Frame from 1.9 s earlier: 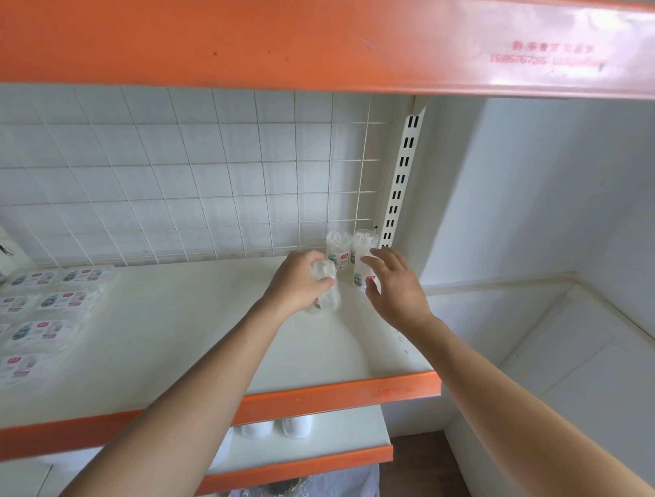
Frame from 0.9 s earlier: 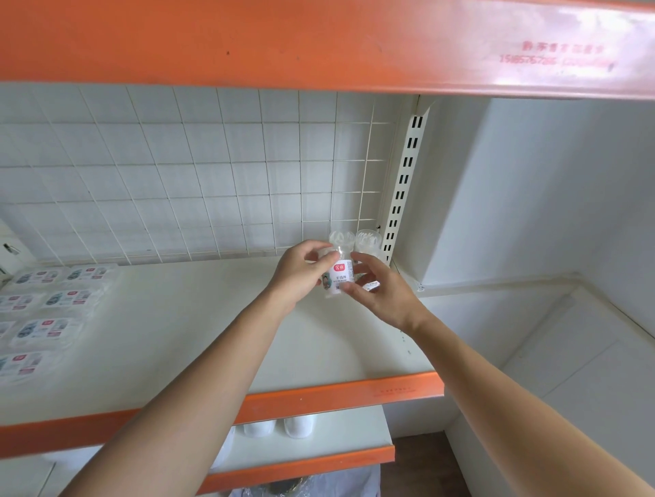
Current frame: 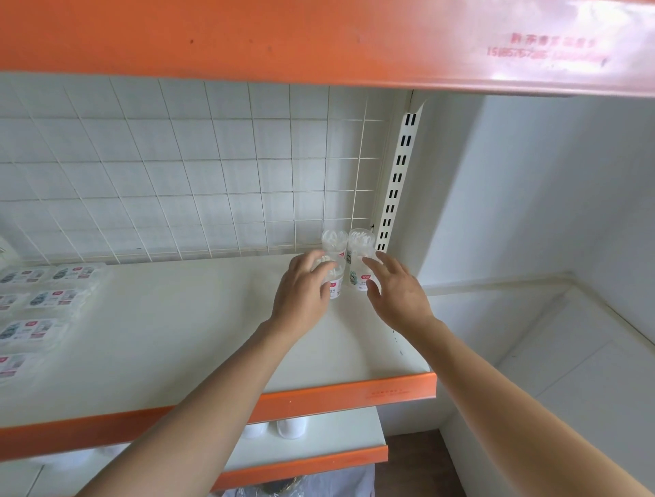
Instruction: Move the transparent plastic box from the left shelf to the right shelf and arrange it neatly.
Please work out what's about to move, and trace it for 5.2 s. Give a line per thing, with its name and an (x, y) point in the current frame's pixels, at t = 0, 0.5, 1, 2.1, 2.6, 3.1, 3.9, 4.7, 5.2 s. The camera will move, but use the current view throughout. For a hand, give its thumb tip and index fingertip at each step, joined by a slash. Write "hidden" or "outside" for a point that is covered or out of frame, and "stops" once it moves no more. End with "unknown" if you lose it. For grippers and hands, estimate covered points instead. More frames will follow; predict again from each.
flat transparent plastic box: hidden hidden hidden hidden hidden hidden outside outside (12, 338)
flat transparent plastic box: hidden hidden hidden hidden hidden hidden outside outside (93, 356)
left hand: (320, 287)/(332, 266) (327, 286)/(342, 260) (333, 287)/(342, 255) (174, 310)/(145, 269) outside outside outside outside outside/(8, 319)
right hand: (372, 283)/(366, 259) (377, 280)/(367, 259) (376, 284)/(366, 259) (213, 312)/(216, 257) outside outside outside outside (115, 370)/(114, 336)

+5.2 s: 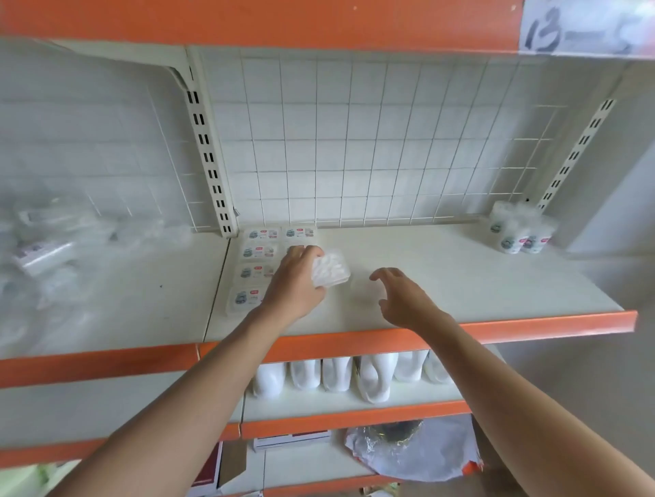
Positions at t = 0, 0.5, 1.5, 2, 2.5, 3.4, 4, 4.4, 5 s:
flat transparent plastic box: (329, 270) (306, 272) (211, 300) (219, 301) (215, 329) (211, 322) (215, 319) (228, 320) (228, 318)
left hand: (319, 288)/(321, 256) (308, 278)/(302, 254) (235, 262)/(243, 246) (244, 320)/(240, 277) (227, 322)/(236, 309) (226, 330)/(232, 316) (237, 318)/(240, 292) (250, 303)/(251, 280) (327, 294)/(325, 276)
right hand: (386, 300)/(373, 276) (326, 282)/(325, 258) (255, 290)/(249, 259) (259, 299)/(276, 277) (257, 336)/(263, 315) (259, 333)/(259, 313) (259, 330)/(258, 310) (264, 312)/(271, 299) (370, 304)/(373, 282)

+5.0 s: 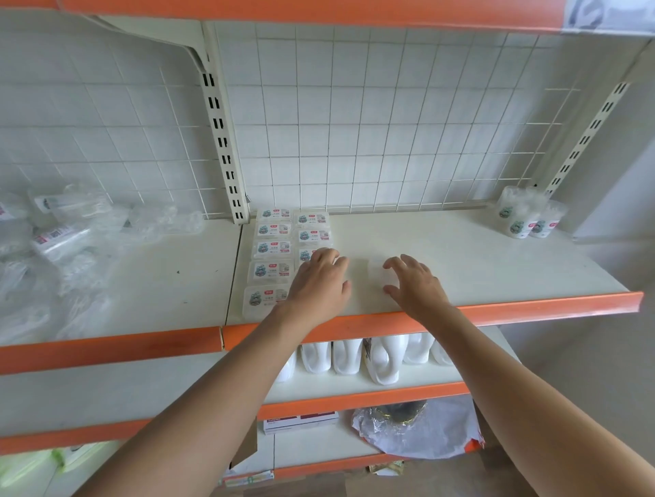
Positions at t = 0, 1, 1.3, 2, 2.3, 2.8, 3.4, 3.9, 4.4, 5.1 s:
flat transparent plastic box: (385, 272) (344, 263) (332, 261) (323, 259) (321, 279) (321, 301) stops
left hand: (346, 277)/(342, 260) (342, 262)/(339, 267) (318, 259)/(323, 257) (312, 261)/(306, 252) (299, 262)/(310, 267) (286, 303)/(285, 289) (289, 305)/(287, 283) (290, 302)/(282, 275) (291, 304)/(282, 274) (283, 296)/(272, 271)
right hand: (385, 287)/(387, 266) (327, 290)/(330, 235) (325, 284)/(330, 240) (331, 258)/(340, 242) (327, 300)/(322, 267) (328, 323)/(324, 293) (322, 317)/(322, 291) (320, 308)/(321, 288) (319, 308)/(320, 287) (315, 293)/(316, 270)

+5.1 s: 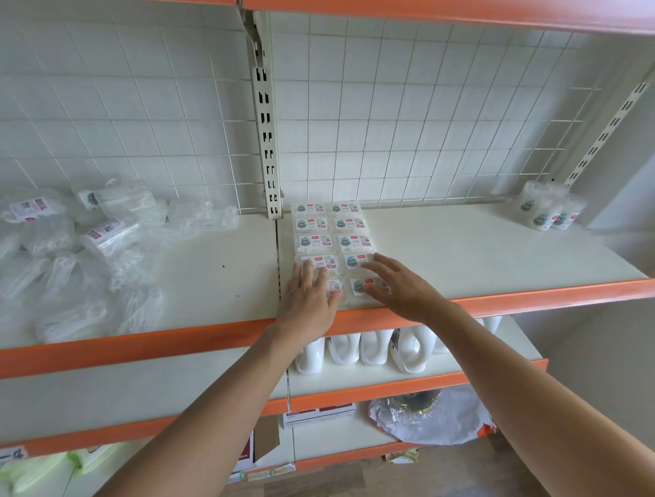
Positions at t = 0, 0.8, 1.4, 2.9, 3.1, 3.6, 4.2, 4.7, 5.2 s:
flat transparent plastic box: (72, 322) (72, 322) (72, 322) (72, 322) (72, 322) (72, 322) (72, 322) (76, 311) (95, 310)
flat transparent plastic box: (138, 309) (138, 309) (138, 309) (138, 309) (138, 309) (138, 309) (138, 309) (157, 299) (149, 295)
left hand: (337, 287)/(321, 264) (331, 257)/(317, 235) (330, 246)/(318, 230) (303, 234)/(287, 216) (297, 245)/(277, 227) (215, 254)/(192, 227) (136, 304)/(126, 305) (114, 297)/(119, 289) (89, 321)/(88, 298)
right hand: (365, 284)/(362, 262) (349, 261)/(347, 238) (344, 245)/(345, 224) (331, 235)/(332, 216) (317, 240)/(314, 219) (231, 257)/(229, 227) (166, 283)/(146, 263) (167, 286)/(173, 276) (167, 281)/(174, 271)

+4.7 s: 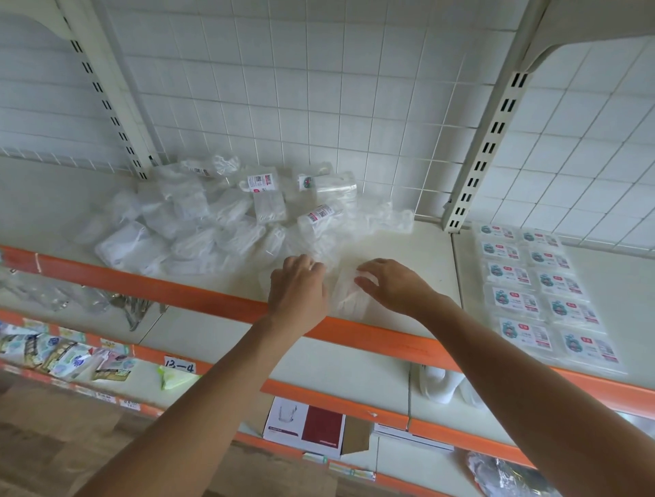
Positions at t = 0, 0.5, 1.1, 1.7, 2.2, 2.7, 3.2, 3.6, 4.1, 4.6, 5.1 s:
flat transparent plastic box: (283, 280) (293, 282) (324, 278) (503, 277) (630, 292) (653, 288) (651, 272) (647, 271) (652, 268) (642, 266) (599, 260)
flat transparent plastic box: (350, 289) (347, 284) (376, 280) (578, 294) outside outside outside stops
left hand: (321, 279)/(320, 271) (296, 293)/(295, 271) (320, 292)/(318, 256) (496, 292)/(498, 254) (625, 301)/(627, 270) (649, 306)/(646, 266) outside/(644, 261) (628, 270)/(626, 256) (637, 259)/(609, 247) (629, 248)/(632, 249) (559, 253)/(555, 237)
right hand: (357, 278)/(357, 269) (359, 274)/(362, 265) (379, 295)/(378, 259) (572, 309)/(579, 272) outside outside (651, 290)/outside (648, 291)/(652, 248) outside (652, 291)/(654, 250) (606, 274)/(610, 256)

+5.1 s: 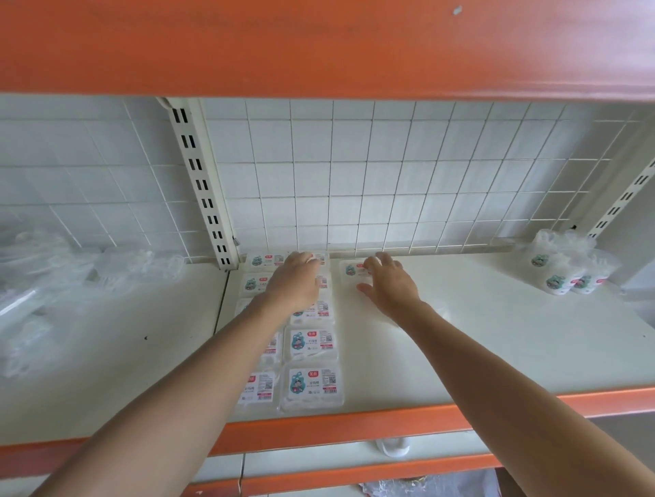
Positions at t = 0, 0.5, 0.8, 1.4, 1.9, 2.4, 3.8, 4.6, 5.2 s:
flat transparent plastic box: (359, 271) (350, 261) stops
flat transparent plastic box: (435, 313) (435, 313) (435, 313) (429, 314) (424, 316) (404, 297) (401, 282) (393, 259) (397, 260)
left hand: (314, 275)/(316, 257) (316, 275)/(313, 261) (315, 275)/(313, 261) (362, 289)/(355, 263) (390, 308)/(393, 301) (380, 292)/(375, 282) (352, 290)/(354, 283) (350, 283)/(346, 264) (339, 276)/(325, 248)
right hand: (361, 284)/(366, 265) (353, 280)/(345, 257) (358, 280)/(344, 254) (386, 304)/(385, 274) (411, 326)/(409, 279) (395, 317)/(411, 274) (402, 294)/(397, 276) (394, 286)/(381, 257) (351, 280)/(354, 247)

